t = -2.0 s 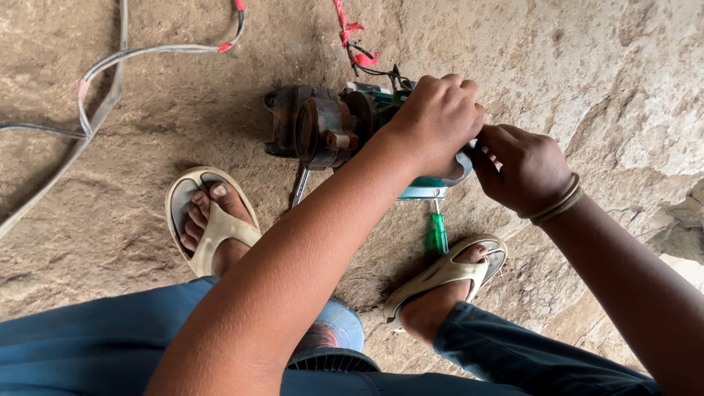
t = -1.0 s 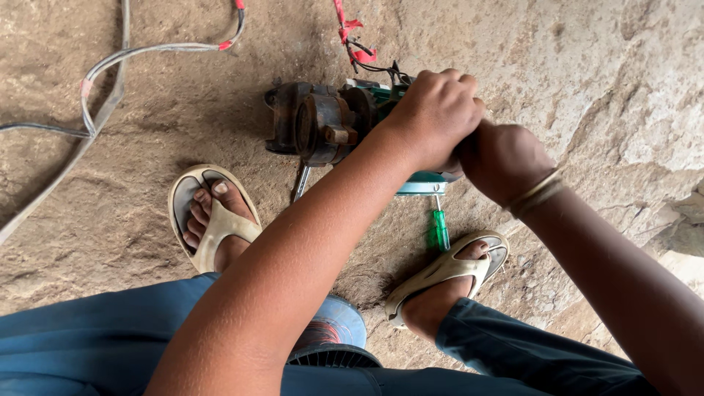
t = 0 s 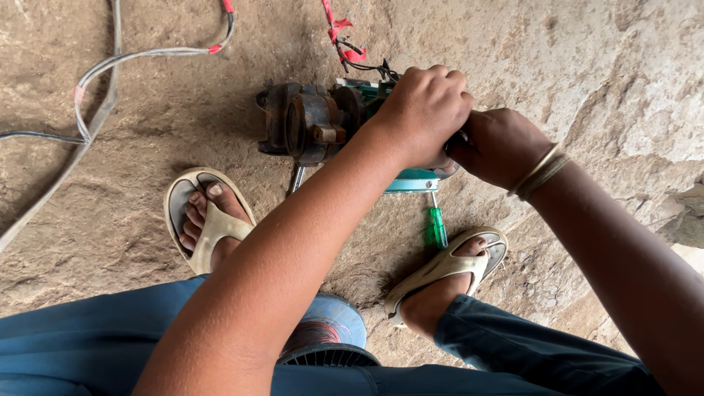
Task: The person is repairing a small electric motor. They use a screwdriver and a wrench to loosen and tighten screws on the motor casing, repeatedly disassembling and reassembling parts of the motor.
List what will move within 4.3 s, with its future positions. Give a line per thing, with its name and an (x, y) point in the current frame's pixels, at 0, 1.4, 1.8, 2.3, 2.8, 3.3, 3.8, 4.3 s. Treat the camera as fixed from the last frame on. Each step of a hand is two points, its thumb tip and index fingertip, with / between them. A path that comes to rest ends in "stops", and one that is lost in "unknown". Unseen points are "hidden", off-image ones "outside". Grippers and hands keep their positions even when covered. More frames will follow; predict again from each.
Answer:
teal electric pump motor: (352, 123) (359, 125) (359, 127) (356, 126) (358, 125) (364, 126) (378, 115) (368, 111)
green-handled screwdriver: (436, 216) (616, 179) (598, 172) (597, 164) (595, 147) (611, 141) (636, 125) (616, 122)
left hand: (440, 154)/(446, 112) (437, 110)/(439, 127) (438, 112)/(448, 124) (434, 114)/(445, 125) (436, 109)/(447, 97) (445, 99)/(442, 105) (466, 79)/(456, 94) (470, 82)/(456, 92)
right hand: (445, 144)/(458, 147) (654, 203)/(661, 184) (640, 194)/(646, 176) (642, 186)/(645, 168) (637, 167)/(625, 142) (668, 133)/(659, 129) (640, 157)/(652, 139) (619, 157)/(637, 132)

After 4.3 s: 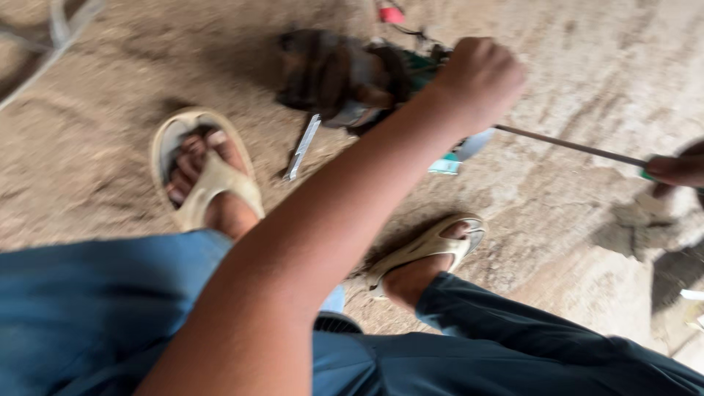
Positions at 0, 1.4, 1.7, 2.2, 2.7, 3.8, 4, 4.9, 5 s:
teal electric pump motor: (387, 88) (390, 106) (395, 110) (398, 113) stops
green-handled screwdriver: (616, 157) (621, 161) (630, 171) (628, 184) (639, 176) (627, 185) (626, 188) (616, 189) (616, 190)
left hand: (496, 88)/(481, 93) (497, 92)/(481, 101) (499, 90)/(488, 102) (501, 105)/(490, 115) (505, 100)/(498, 115) (490, 114)/(485, 118) (498, 111)/(489, 114) (496, 120)/(496, 118) (496, 122)/(496, 118)
right hand: (612, 189)/(629, 170) (647, 199)/(667, 176) (655, 174)/(676, 191) (652, 195)/(672, 196) (646, 190)/(659, 169) (657, 216)/(665, 190) (656, 211)/(665, 195) (632, 238)/(657, 185) (628, 227)/(649, 187)

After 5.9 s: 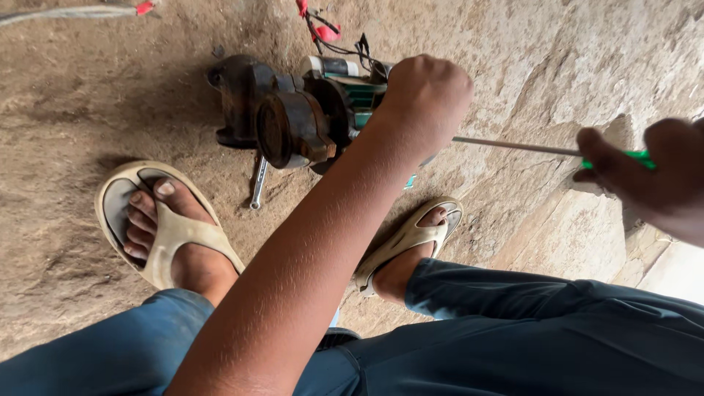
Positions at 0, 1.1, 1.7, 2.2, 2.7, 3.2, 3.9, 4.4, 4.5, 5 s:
teal electric pump motor: (332, 121) (333, 124) (324, 119) (341, 118) (364, 121) (384, 162) (323, 170) (320, 192) (319, 192) (334, 100)
green-handled screwdriver: (567, 152) (556, 162) (551, 161) (533, 183) (520, 216) (458, 50) (319, 83) (301, 99) (298, 98) outside
left hand: (431, 98)/(431, 108) (426, 105)/(430, 107) (425, 94)/(426, 102) (418, 108)/(420, 104) (406, 110)/(399, 69) (401, 154)/(396, 154) (387, 237)/(383, 229) (239, 129)/(201, 164) (223, 130)/(203, 166) (168, 26)/outside
right hand: (578, 164)/(607, 187) (584, 197)/(581, 154) (560, 199)/(569, 153) (560, 199)/(551, 208) (529, 234)/(529, 222) (443, 101)/(456, 106) (321, 111)/(315, 107) (310, 126)/(312, 122) (311, 130)/(313, 127) (361, 38)/(356, 29)

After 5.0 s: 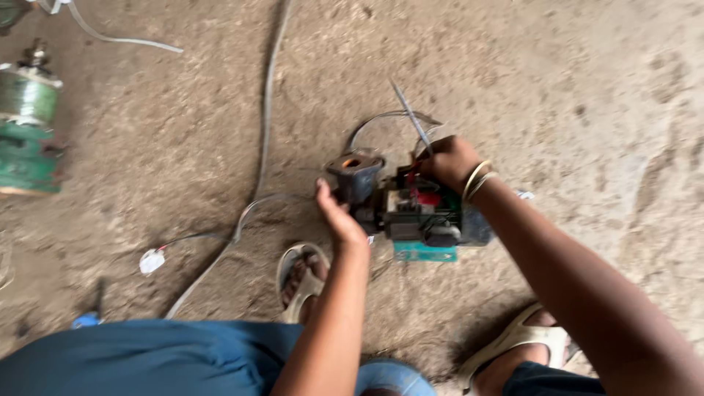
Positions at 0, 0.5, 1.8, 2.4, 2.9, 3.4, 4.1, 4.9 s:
teal electric pump motor: (409, 209) (414, 224) (424, 233) (421, 199) (419, 203) (431, 217) (430, 223) (431, 226)
green-handled screwdriver: (420, 132) (418, 179) (533, 275) (626, 122) (518, 214) (542, 230) (529, 252) (530, 251)
left hand: (320, 186)/(326, 177) (349, 205)/(355, 207) (474, 250)/(449, 238) (455, 196)/(436, 204) (454, 191)/(438, 194) (466, 178)/(471, 160) (461, 192)/(468, 161) (460, 193)/(466, 162)
right hand: (420, 172)/(419, 168) (431, 219)/(422, 215) (562, 288)/(565, 282) (566, 160)/(577, 148) (517, 235)/(513, 214) (560, 259)/(552, 228) (546, 278)/(546, 257) (548, 275)/(550, 258)

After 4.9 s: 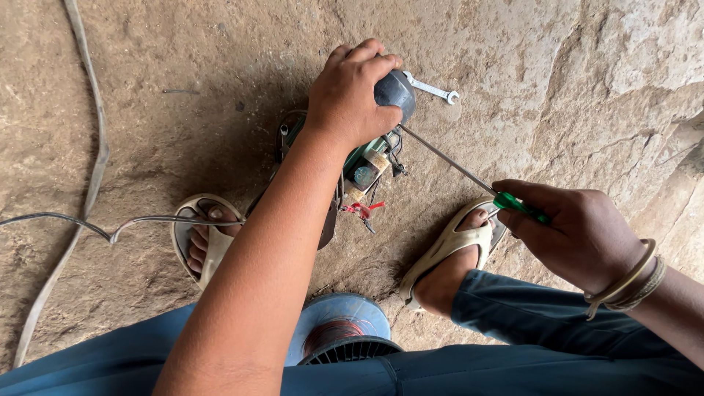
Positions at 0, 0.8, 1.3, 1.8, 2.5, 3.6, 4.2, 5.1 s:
green-handled screwdriver: (479, 184) (487, 182) (492, 182) (492, 180) (485, 185) (481, 185) (478, 186) (464, 143)
left hand: (387, 110)/(392, 61) (388, 113)/(395, 62) (387, 113)/(393, 59) (383, 106)/(394, 57) (382, 100)/(393, 61) (386, 97)/(392, 57) (379, 96)/(390, 57) (366, 87)/(320, 65)
right hand: (500, 214)/(499, 188) (514, 186)/(506, 208) (509, 205)/(528, 192) (510, 202)/(510, 197) (505, 210)/(510, 198) (501, 210)/(511, 205) (497, 207)/(509, 224) (463, 170)/(480, 138)

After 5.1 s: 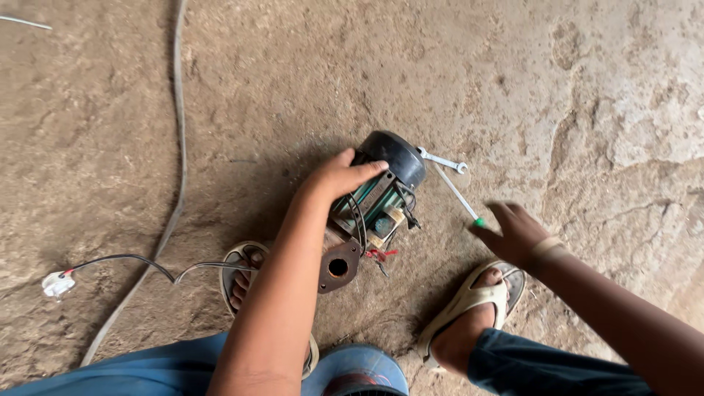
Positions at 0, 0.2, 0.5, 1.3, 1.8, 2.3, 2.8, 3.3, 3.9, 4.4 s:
teal electric pump motor: (368, 207) (370, 205) (365, 202) (377, 183) (371, 179) (341, 77) (335, 79) (352, 88) stops
green-handled screwdriver: (468, 207) (468, 201) (468, 193) (470, 169) (470, 169) (470, 169) (470, 169) (470, 169) (470, 169) hidden
power cord with red tape and white plug: (215, 264) (215, 264) (215, 264) (353, 203) (217, 277) (287, 278) (343, 246) (319, 274) stops
left hand: (384, 165)/(350, 151) (385, 169)/(352, 156) (376, 172)/(358, 159) (347, 188)/(302, 182) (389, 283)/(373, 272) (359, 328)/(349, 308) (325, 291)/(318, 271) (257, 12)/(240, 66) (268, 67)/(248, 83) (310, 213)/(303, 201)
right hand: (471, 230)/(485, 204) (404, 151)/(425, 145) (376, 142)/(383, 154) (376, 208)/(372, 189) (357, 177)/(368, 158) (330, 79)/(345, 66) (328, 67)/(346, 42) (465, 170)/(475, 167) (415, 165)/(416, 161) (411, 142)/(420, 158)

